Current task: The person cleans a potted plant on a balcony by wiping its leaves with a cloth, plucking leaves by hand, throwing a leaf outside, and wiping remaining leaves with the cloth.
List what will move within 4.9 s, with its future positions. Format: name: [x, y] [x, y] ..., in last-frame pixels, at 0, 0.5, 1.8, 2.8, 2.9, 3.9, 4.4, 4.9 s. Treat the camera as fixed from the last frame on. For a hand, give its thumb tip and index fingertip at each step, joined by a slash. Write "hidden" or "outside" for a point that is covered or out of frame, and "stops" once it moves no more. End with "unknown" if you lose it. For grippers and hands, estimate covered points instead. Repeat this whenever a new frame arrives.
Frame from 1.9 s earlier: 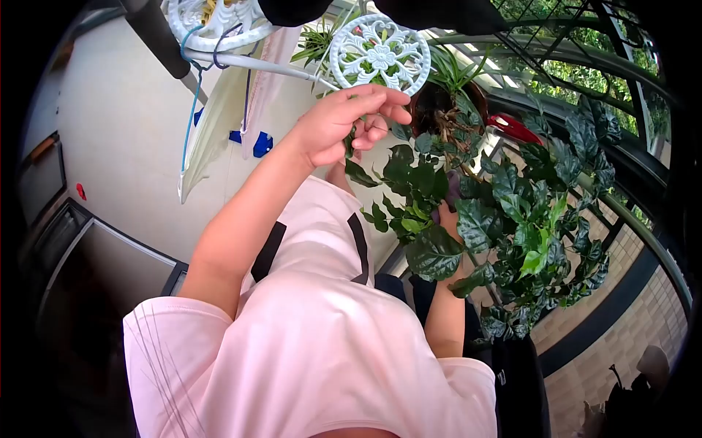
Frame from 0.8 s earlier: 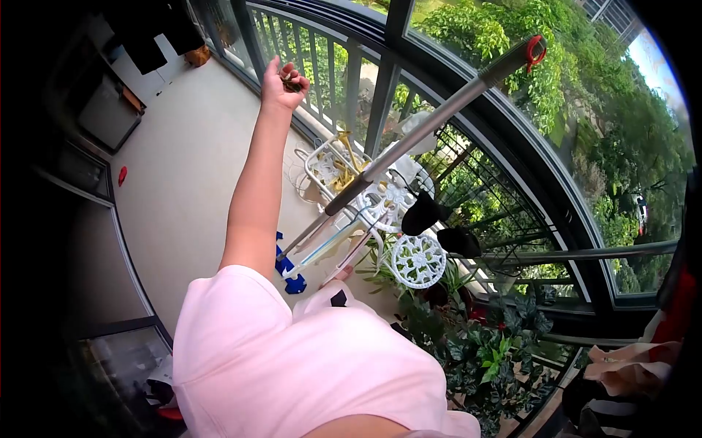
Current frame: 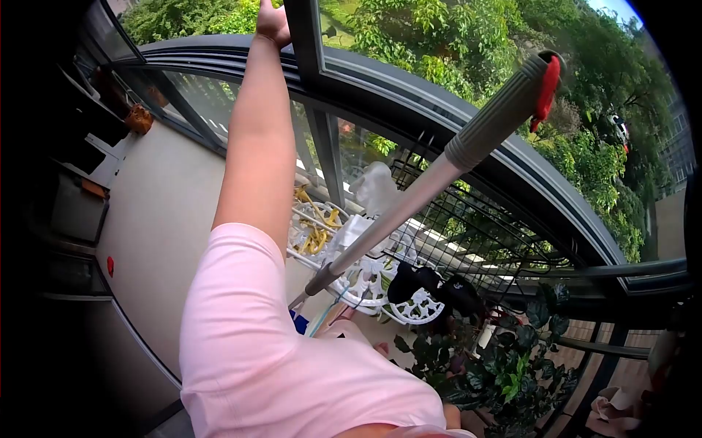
left hand: outside [242, 34]/[252, 32] [437, 365]/[442, 365] [427, 376]/[439, 371] [428, 375]/[440, 371] [450, 368]/[443, 369] [445, 366]/[443, 360] [446, 368]/[462, 349]
right hand: [471, 350]/[477, 346] [461, 372]/[467, 369] [469, 385]/[474, 384] [476, 393]/[477, 392] [458, 389]/[457, 387] [460, 383]/[455, 379] [466, 390]/[470, 385] [485, 387]/[492, 382]

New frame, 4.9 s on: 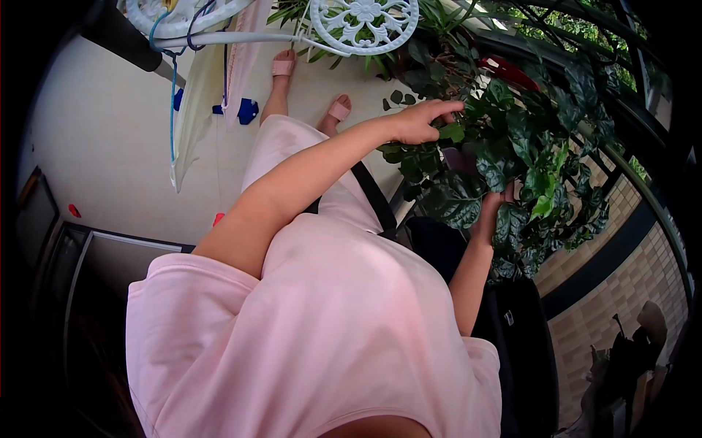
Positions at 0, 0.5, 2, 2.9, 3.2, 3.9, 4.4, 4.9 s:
purple cloth: [461, 159] [451, 140] [427, 163] [437, 124] [430, 136] [448, 158] [486, 149] [521, 233]
left hand: [433, 136]/[461, 103] [431, 128]/[463, 106] [428, 117]/[422, 119] [421, 115]/[423, 113] [429, 110]/[432, 117] [421, 112]/[426, 119] [418, 114]/[422, 119] [415, 120]/[420, 125]
right hand: [496, 179]/[504, 171] [479, 126]/[493, 113] [424, 153]/[446, 134] [421, 148]/[434, 120] [421, 156]/[427, 137] [482, 178]/[471, 154] [508, 161]/[538, 154] [546, 241]/[563, 212]

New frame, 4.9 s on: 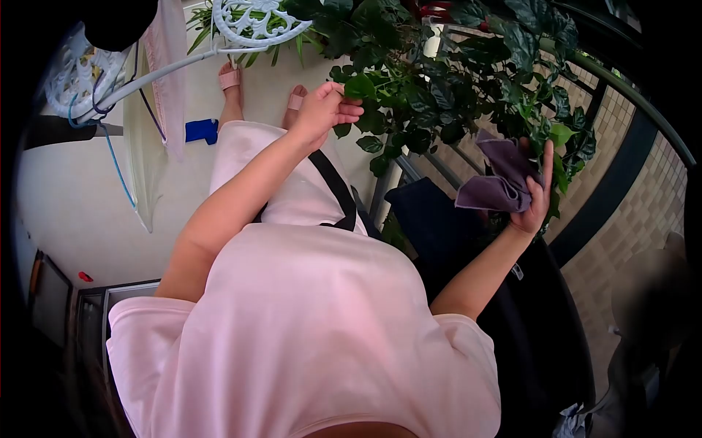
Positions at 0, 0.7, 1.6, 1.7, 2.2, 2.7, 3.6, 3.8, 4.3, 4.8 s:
purple cloth: [500, 177] [511, 187] [515, 186] [515, 186] [515, 186] [505, 178] hidden hidden hidden hidden
left hand: [343, 88]/[352, 92] [349, 80]/[360, 82] [431, 111]/[435, 97] [448, 111]/[449, 92] [461, 119]/[454, 94] [462, 101]/[459, 95] [443, 106]/[448, 99] [446, 106]/[452, 99] [449, 101]/[456, 92] [440, 78]/[454, 77]
right hand: [531, 180]/[545, 142] [541, 185]/[550, 141] [544, 181]/[551, 142] [543, 181]/[551, 143] [541, 180]/[552, 142] [521, 174]/[522, 153] [453, 107]/[460, 91] [458, 109]/[469, 94] [446, 112]/[455, 102] [444, 115]/[457, 107]

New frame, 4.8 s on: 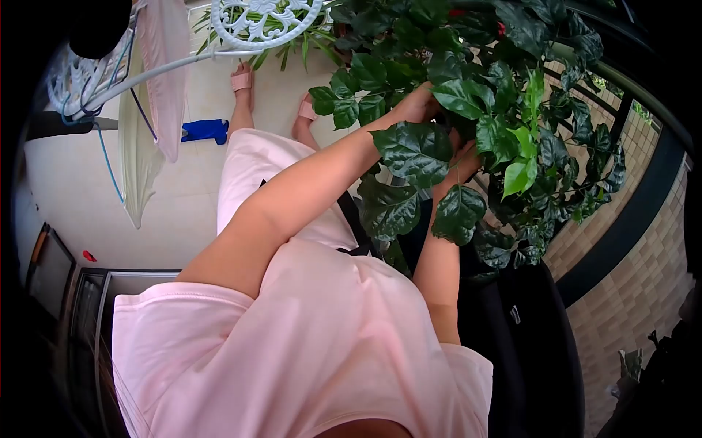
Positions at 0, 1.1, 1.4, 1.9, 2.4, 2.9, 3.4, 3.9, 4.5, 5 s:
purple cloth: hidden hidden hidden hidden [442, 167] [379, 201] [273, 181] [244, 164] [579, 235] [584, 230]
left hand: [442, 87]/[459, 87] [438, 111]/[441, 110] [439, 123]/[444, 119] [446, 129]/[450, 91] [445, 111]/[454, 98] [312, 152]/[340, 131] [203, 175]/[226, 157] [197, 145]/[229, 127] outside/[438, 20] [579, 32]/[567, 51]
right hand: [448, 131]/[463, 122] [473, 136]/[496, 135] [439, 125]/[448, 118] [444, 125]/[460, 119] [459, 170]/[457, 152] [440, 185]/[411, 170] [343, 236]/[340, 111] [265, 188]/[280, 121] [606, 245]/[607, 224] [607, 236]/[609, 215]

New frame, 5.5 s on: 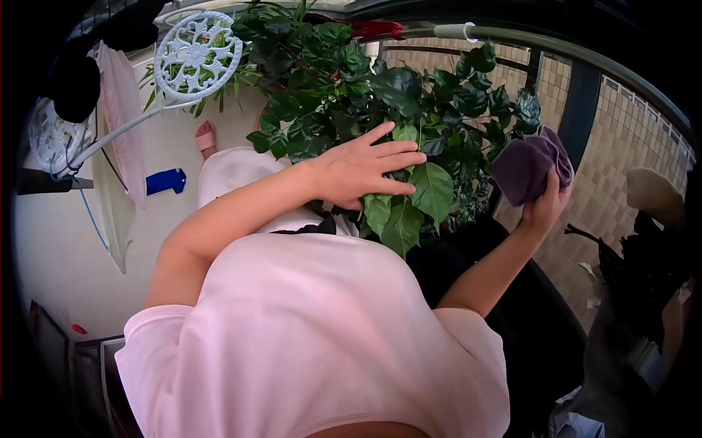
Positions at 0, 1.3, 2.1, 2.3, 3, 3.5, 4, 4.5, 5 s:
purple cloth: [530, 166] [437, 143] hidden hidden [441, 150] [438, 151] [436, 149] [445, 142] [425, 120]
left hand: [358, 198]/[411, 190] [363, 186]/[393, 177] [294, 168]/[333, 167] [280, 166]/[320, 166] [274, 160]/[327, 153] [451, 93]/[456, 77] [389, 83]/[396, 71] [332, 105]/[361, 90] [327, 134]/[339, 123]
right hand: [552, 166]/[557, 153] [464, 162]/[449, 151] [462, 132]/[454, 102] [420, 159]/[400, 117] [416, 167]/[389, 134] [411, 167]/[385, 139] [411, 169]/[383, 142] [425, 162]/[409, 131] [403, 144]/[378, 109]

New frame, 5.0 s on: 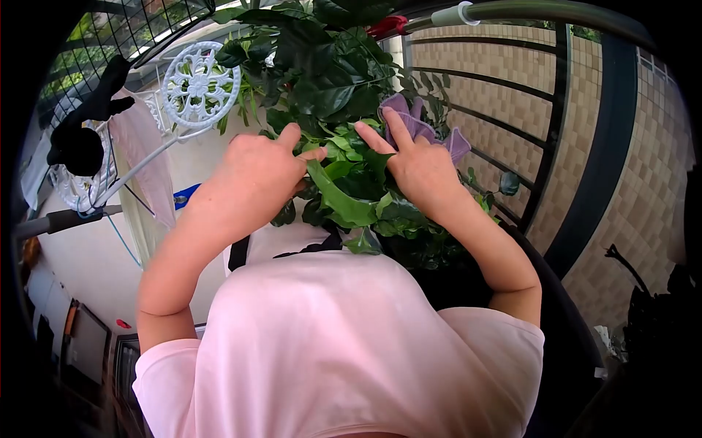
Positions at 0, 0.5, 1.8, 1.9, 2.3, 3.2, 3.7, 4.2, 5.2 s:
purple cloth: [421, 128] [424, 154] [400, 146] [401, 146] [399, 144] [415, 158] [413, 131] [399, 134] [404, 149]
left hand: [296, 166]/[308, 152] [380, 163]/[355, 79] [374, 166]/[341, 123] [385, 159]/[346, 115] [387, 144]/[362, 98] [369, 149]/[377, 116] [371, 156]/[357, 143] [370, 158]/[357, 146] [370, 160]/[363, 152]
right hand: [399, 158]/[361, 124] [400, 179]/[370, 153] [384, 192]/[368, 164] [383, 188]/[374, 162] [379, 184]/[381, 174] [411, 196]/[407, 162] [411, 117]/[410, 115] [391, 126]/[388, 120] [397, 134]/[395, 134]

